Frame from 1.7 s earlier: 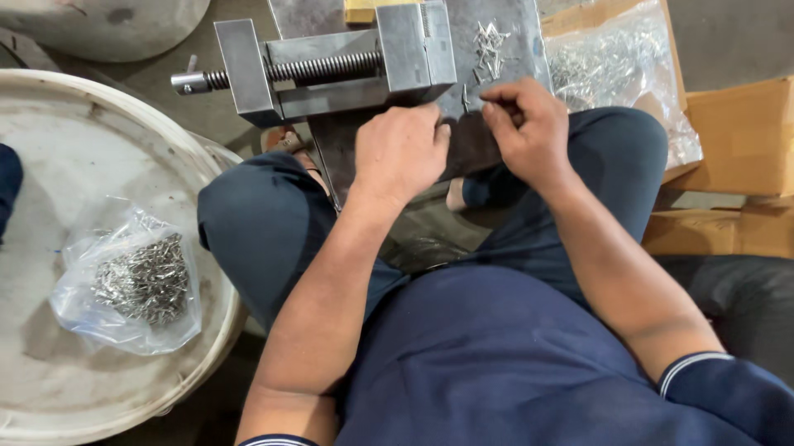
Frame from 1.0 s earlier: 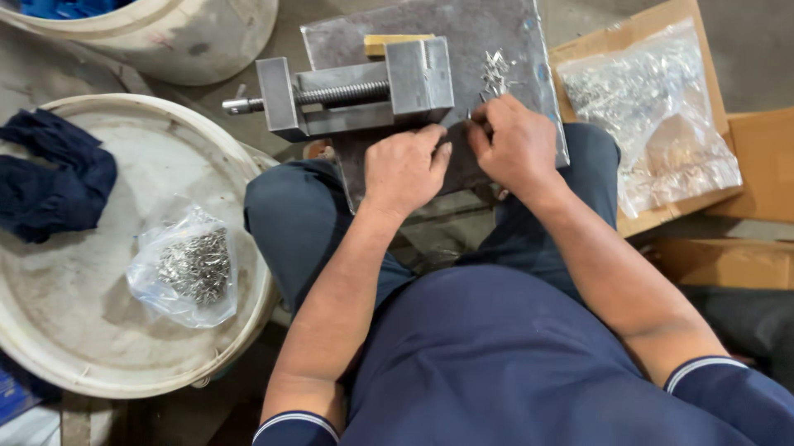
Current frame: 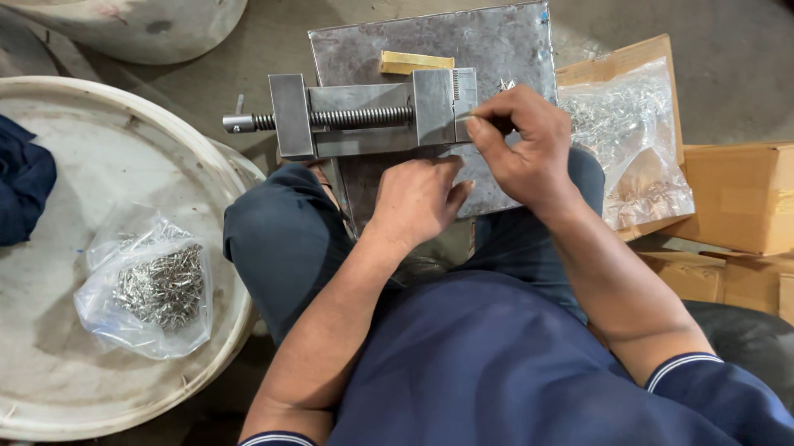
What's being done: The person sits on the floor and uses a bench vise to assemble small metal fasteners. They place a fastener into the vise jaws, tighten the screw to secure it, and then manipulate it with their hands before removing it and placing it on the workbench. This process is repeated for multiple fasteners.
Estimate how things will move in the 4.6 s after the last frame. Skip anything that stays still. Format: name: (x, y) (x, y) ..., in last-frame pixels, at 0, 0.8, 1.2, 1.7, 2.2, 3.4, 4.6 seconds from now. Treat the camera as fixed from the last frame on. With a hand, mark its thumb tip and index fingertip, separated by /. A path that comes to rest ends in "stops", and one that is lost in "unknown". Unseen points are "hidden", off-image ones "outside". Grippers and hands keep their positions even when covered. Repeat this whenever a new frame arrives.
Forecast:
small metal pin: (464, 118) (458, 102) (455, 101) (456, 96) (455, 98) (457, 101) (449, 111)
left hand: (470, 185)/(455, 174) (470, 187)/(455, 174) (471, 187)/(457, 173) (471, 187)/(459, 172) (471, 187)/(458, 171) (472, 187)/(460, 170) (468, 180)/(457, 158)
right hand: (475, 120)/(482, 117) (467, 101)/(474, 100) (465, 101)/(471, 99) (464, 95)/(471, 96) (465, 98)/(472, 99) (467, 98)/(474, 99) (463, 107)/(468, 107)

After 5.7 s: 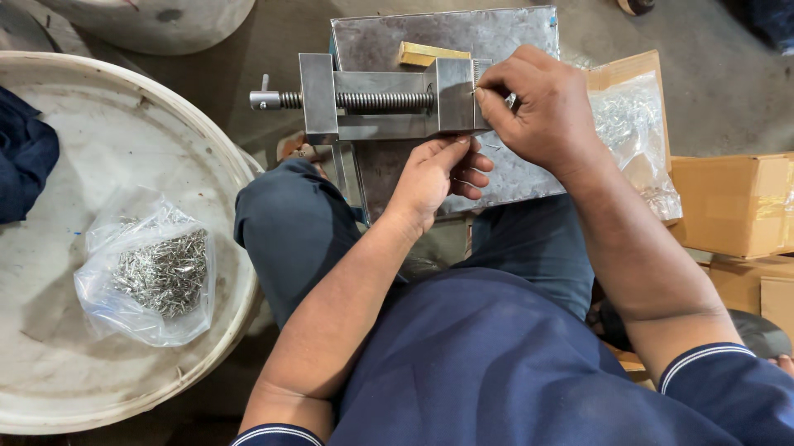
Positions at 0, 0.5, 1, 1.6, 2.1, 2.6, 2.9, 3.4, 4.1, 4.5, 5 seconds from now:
small metal pin: (473, 92) (475, 112) (477, 130) (481, 128) (468, 131) (461, 140) (457, 144) (451, 150) (461, 151) (462, 157) (462, 165)
left hand: (462, 138)/(477, 150) (461, 141)/(475, 151) (468, 155)/(475, 146) (467, 159)/(476, 133) (459, 154)/(457, 132) (474, 155)/(471, 144) (458, 155)/(451, 155) (439, 157)/(432, 151) (442, 161)/(443, 140) (447, 161)/(446, 147) (462, 179)/(460, 167)
right hand: (481, 91)/(486, 86) (495, 103)/(494, 92) (484, 145)/(490, 130) (484, 131)/(487, 111) (478, 133)/(479, 124) (480, 145)/(483, 140) (498, 154)/(503, 148) (470, 164)/(470, 150) (486, 168)/(489, 160) (462, 175)/(464, 163) (473, 165)/(469, 167)

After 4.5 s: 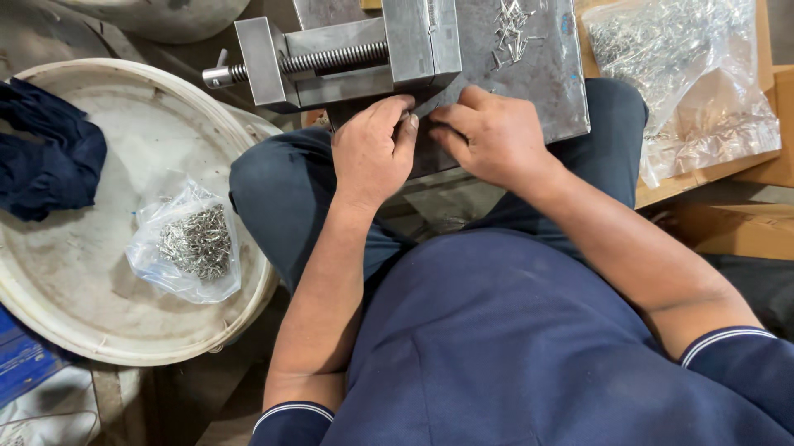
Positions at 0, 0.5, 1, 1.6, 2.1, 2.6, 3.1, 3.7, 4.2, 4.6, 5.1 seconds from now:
small metal pin: (430, 112) (431, 122) (426, 85) (417, 28) (415, 26) (420, 28) (422, 37) (428, 53) hidden hidden hidden
small metal pin: hidden hidden hidden hidden hidden hidden hidden hidden (478, 98) (448, 125) (430, 61)
left hand: (413, 120)/(410, 103) (427, 139)/(425, 125) (426, 134)/(420, 117) (427, 141)/(420, 115) (427, 140)/(421, 118) (428, 142)/(422, 120) (427, 139)/(421, 116) (427, 136)/(418, 123) (436, 134)/(428, 116) (437, 148)/(441, 128) (445, 138)/(435, 116)
right hand: (436, 132)/(436, 118) (443, 120)/(443, 122) (438, 94)/(438, 85) (424, 26)/(425, 18) (421, 24)/(424, 17) (425, 22)/(430, 18) (427, 33)/(429, 27) (460, 59)/(456, 46) (488, 105)/(491, 93) (455, 134)/(458, 131) (449, 61)/(454, 54)

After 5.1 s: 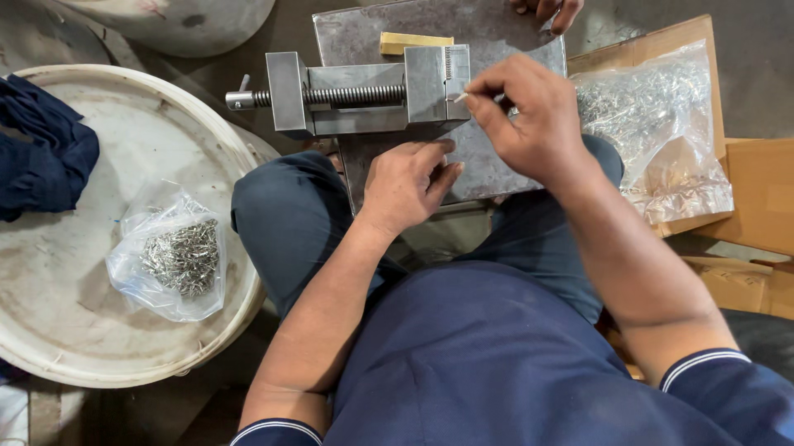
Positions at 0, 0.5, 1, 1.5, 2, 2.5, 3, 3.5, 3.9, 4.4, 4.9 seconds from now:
small metal pin: (460, 98) (446, 94) (445, 93) (445, 93) (445, 93) (445, 93) (445, 93) (445, 93) hidden hidden hidden
small metal pin: hidden hidden hidden hidden hidden (492, 150) (480, 159) (476, 121) (452, 98) stops
left hand: (459, 166)/(451, 146) (459, 167)/(451, 150) (451, 163)/(446, 145) (452, 166)/(444, 148) (457, 150)/(446, 137) (468, 165)/(468, 133) (469, 172)/(466, 162) (475, 164)/(466, 147) (475, 164)/(467, 149) (467, 160)/(463, 149) (470, 158)/(467, 145)
right hand: (473, 100)/(478, 95) (457, 96)/(458, 88) (535, 79)/(533, 58) (462, 160)/(482, 88) (519, 141)/(521, 132) (499, 154)/(502, 151) (487, 160)/(487, 158) (478, 125)/(482, 119) (456, 102)/(462, 94) (506, 118)/(508, 110) (497, 138)/(503, 122)

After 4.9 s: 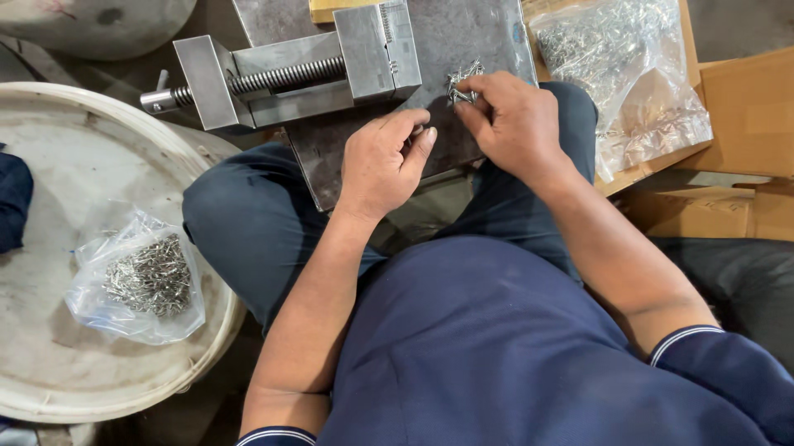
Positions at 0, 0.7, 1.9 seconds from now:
small metal pin: (462, 95) hidden (433, 89)
right hand: (459, 106)/(462, 87) (452, 122)/(458, 110) (439, 97)/(444, 88)

